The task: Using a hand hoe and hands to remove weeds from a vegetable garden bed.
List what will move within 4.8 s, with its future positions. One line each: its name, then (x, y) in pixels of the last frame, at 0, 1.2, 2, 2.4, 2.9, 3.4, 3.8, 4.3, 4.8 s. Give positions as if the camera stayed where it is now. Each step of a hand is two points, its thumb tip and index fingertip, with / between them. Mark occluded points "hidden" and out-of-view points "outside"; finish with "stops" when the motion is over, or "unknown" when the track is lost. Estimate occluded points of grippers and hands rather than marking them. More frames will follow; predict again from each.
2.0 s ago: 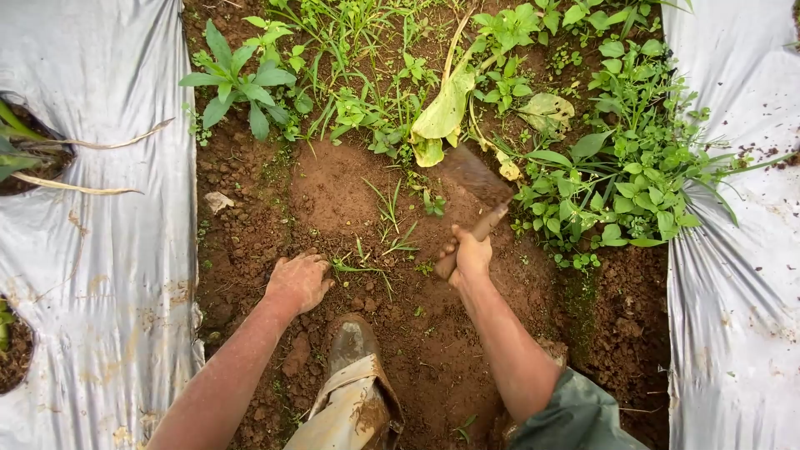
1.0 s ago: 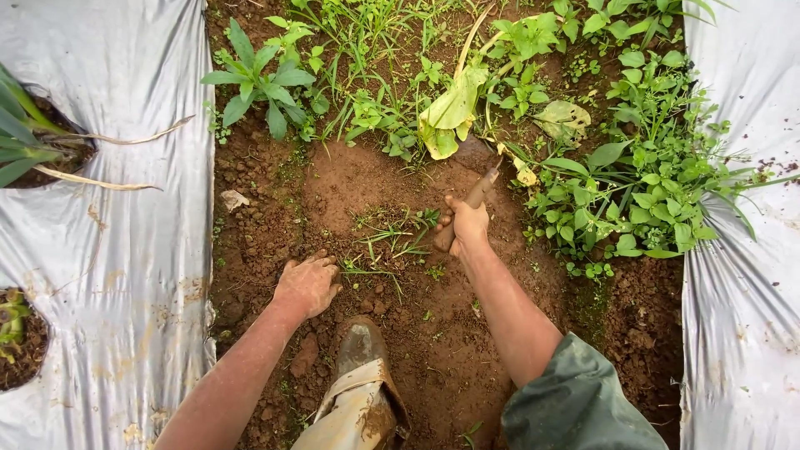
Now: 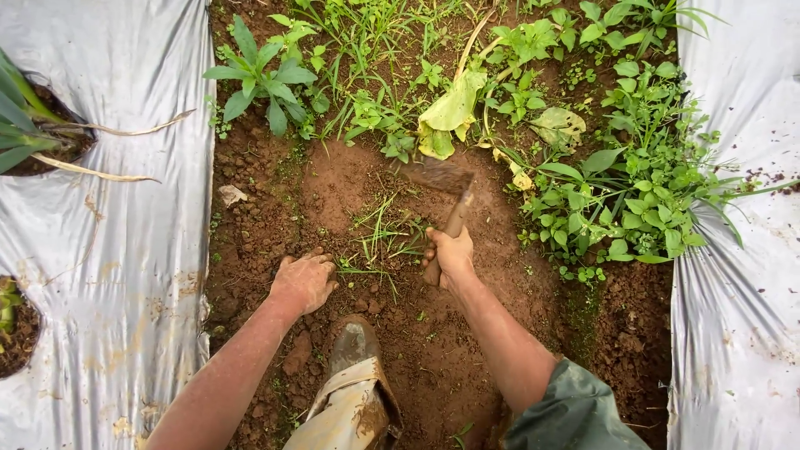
hand hoe with wooden handle: (458, 206) (474, 203) (457, 263) (507, 304) (506, 306) (505, 306) (505, 303) (498, 302) (448, 276)
bunch of grassy weeds: (378, 238) (378, 238) (378, 238) (432, 276) (366, 227) (390, 265) (434, 318) (351, 280) (258, 242)
left hand: (334, 282)/(333, 269) (335, 289)/(333, 272) (375, 300)/(389, 246) (422, 301)/(452, 253) (364, 246)/(369, 234) (379, 291)/(390, 278) (412, 318)/(423, 317) (335, 299)/(350, 288) (264, 266)/(263, 252)
right hand: (431, 232)/(443, 231) (441, 217)/(453, 221) (438, 303)/(449, 291) (474, 321)/(486, 317) (470, 326)/(482, 320) (467, 327)/(479, 321) (467, 326)/(478, 320) (462, 323)/(474, 317) (419, 310)/(435, 300)

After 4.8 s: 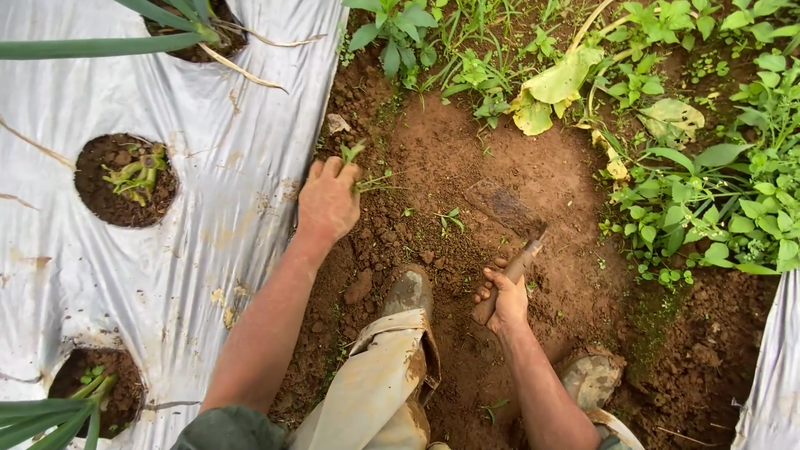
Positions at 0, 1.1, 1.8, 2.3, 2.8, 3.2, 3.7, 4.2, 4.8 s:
hand hoe with wooden handle: (521, 246) (635, 172) (656, 220) (654, 224) (654, 234) (649, 243) (643, 266) (611, 261) (631, 239)
bunch of grassy weeds: (358, 169) (482, 183) (526, 217) (520, 217) (519, 224) (516, 232) (504, 236) (499, 233) (495, 232)
left hand: (356, 194)/(357, 181) (416, 202)/(437, 195) (447, 215)/(467, 225) (439, 215)/(465, 220) (438, 225)/(464, 224) (438, 228)/(461, 230) (431, 232)/(453, 232) stops
right hand: (485, 273)/(502, 268) (620, 198)/(630, 201) (649, 239)/(644, 249) (641, 244)/(635, 252) (639, 259)/(640, 266) (634, 265)/(630, 275) (631, 286)/(619, 310) (587, 280)/(587, 286) (608, 253)/(606, 261)

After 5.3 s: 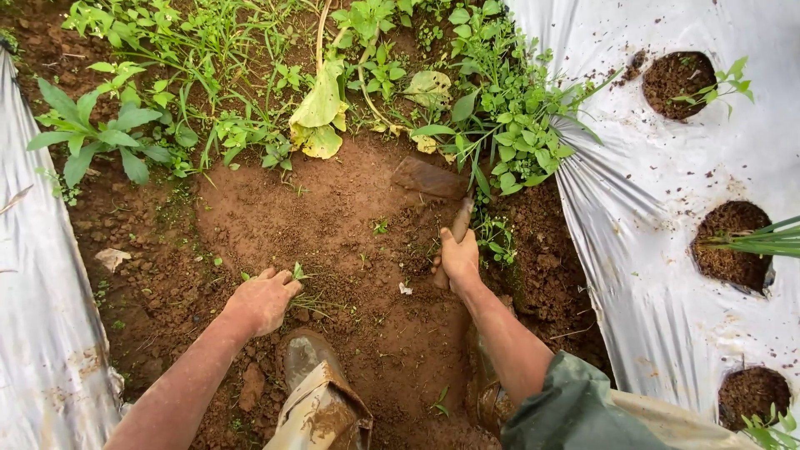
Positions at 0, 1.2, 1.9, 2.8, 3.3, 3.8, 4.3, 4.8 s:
hand hoe with wooden handle: (455, 207) (419, 238) (292, 255) stops
bunch of grassy weeds: (300, 284) (292, 284) (263, 281) (289, 278) (288, 275) (289, 272) stops
clump of leafy weeds: (495, 238) (495, 238) (495, 238) (439, 287) (444, 269) (488, 225) (416, 319) (428, 260)
left hand: (275, 304)/(295, 289) (272, 308)/(287, 294) (264, 299)/(261, 284) (294, 294)/(292, 280) (289, 293)/(288, 277) (289, 293)/(288, 281) (290, 288)/(287, 276) (286, 287)/(284, 276)
right hand: (445, 230)/(448, 236) (415, 268)/(424, 271) (350, 284)/(342, 269) (399, 293)/(403, 290) (424, 253)/(417, 246) (465, 221)/(471, 219) (404, 307)/(404, 295) (417, 253)/(425, 237)

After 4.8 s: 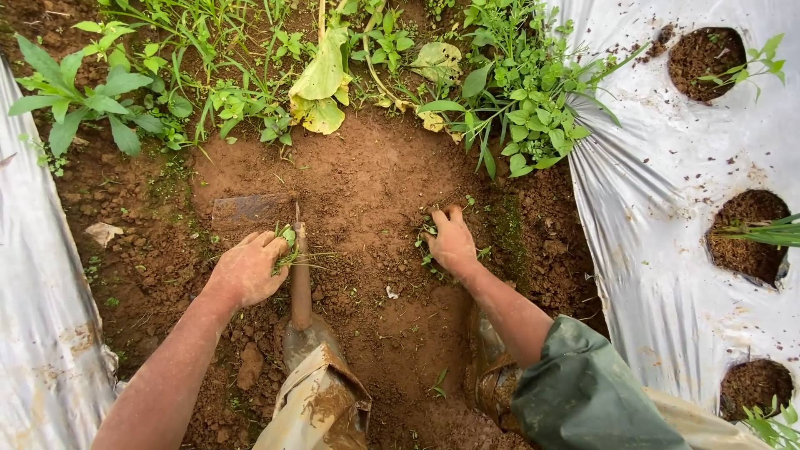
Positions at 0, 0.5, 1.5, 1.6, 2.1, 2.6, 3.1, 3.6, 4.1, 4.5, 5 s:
bunch of grassy weeds: (288, 247) (290, 245) (284, 244) (285, 244) (286, 244) (285, 241) (288, 240) (286, 243) (281, 240) (274, 237) (280, 234)
clump of leafy weeds: (435, 244) (442, 244) (453, 224) (458, 231) (442, 254) (443, 247) (446, 262) (442, 248) (411, 281) (466, 228) (430, 272)
left hand: (286, 267)/(284, 256) (287, 266)/(283, 254) (286, 260)/(280, 250) (285, 260)/(280, 251) (289, 262)/(283, 255) (290, 256)/(286, 250) (294, 252)/(291, 249) (287, 255)/(286, 250) (287, 251)/(282, 247) (290, 246)/(286, 238) (292, 250)/(287, 242)
right hand: (422, 236)/(430, 220) (445, 232)/(447, 222) (421, 216)/(434, 199) (425, 222)/(433, 212) (415, 248)/(416, 244) (421, 240)/(424, 230) (399, 255)/(399, 251) (429, 237)/(422, 220) (376, 284)/(364, 283) (456, 211)/(464, 193) (400, 269)/(400, 261)

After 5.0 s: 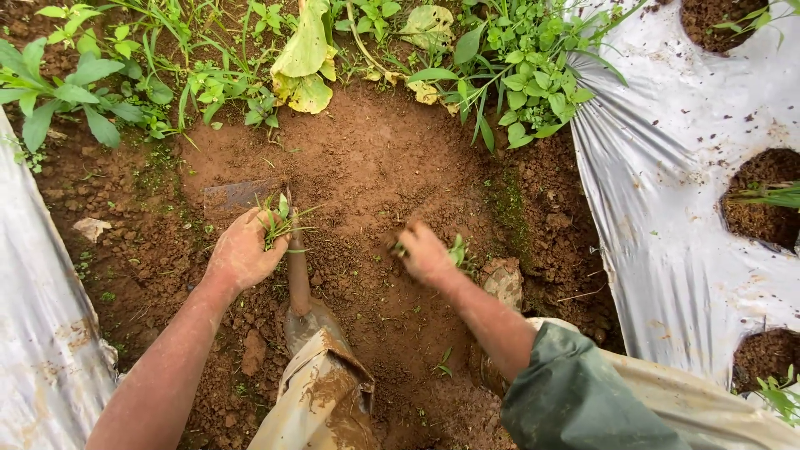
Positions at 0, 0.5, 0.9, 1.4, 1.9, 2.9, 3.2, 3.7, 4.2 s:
bunch of grassy weeds: (278, 221) (269, 218) (341, 167) (560, 165) (621, 285) outside outside hidden hidden
clump of leafy weeds: (431, 252) (422, 256) (405, 151) (594, 174) (644, 313) outside outside hidden hidden
left hand: (281, 239)/(277, 231) (281, 272)/(274, 257) (447, 283)/(429, 274) outside/(757, 257) outside (409, 225)/(420, 205) (372, 374)/(350, 324) outside/(146, 439) outside
right hand: (399, 252)/(398, 244) (401, 258)/(409, 254) (439, 207)/(454, 160) (777, 358)/(749, 224) outside outside outside outside/(702, 432) (512, 422)/(517, 387)

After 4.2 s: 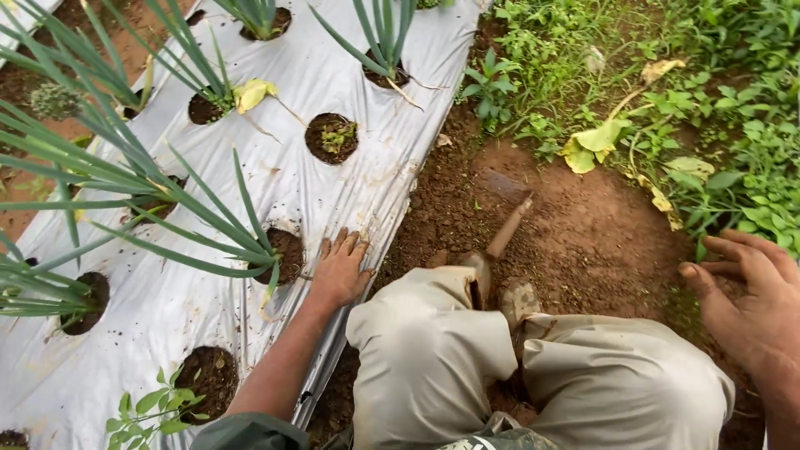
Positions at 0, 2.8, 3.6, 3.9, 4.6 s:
hand hoe with wooden handle: (516, 210) hidden (368, 40) (324, 75) (344, 63)
left hand: (373, 272)/(366, 240) (384, 376)/(385, 384) (346, 191)/(334, 187) (341, 147)/(324, 148) (343, 141)/(335, 138)
right hand: (690, 267)/(711, 240) (563, 153)/(577, 135) (405, 77)/(411, 55) (357, 97)/(364, 81) (372, 88)/(381, 70)

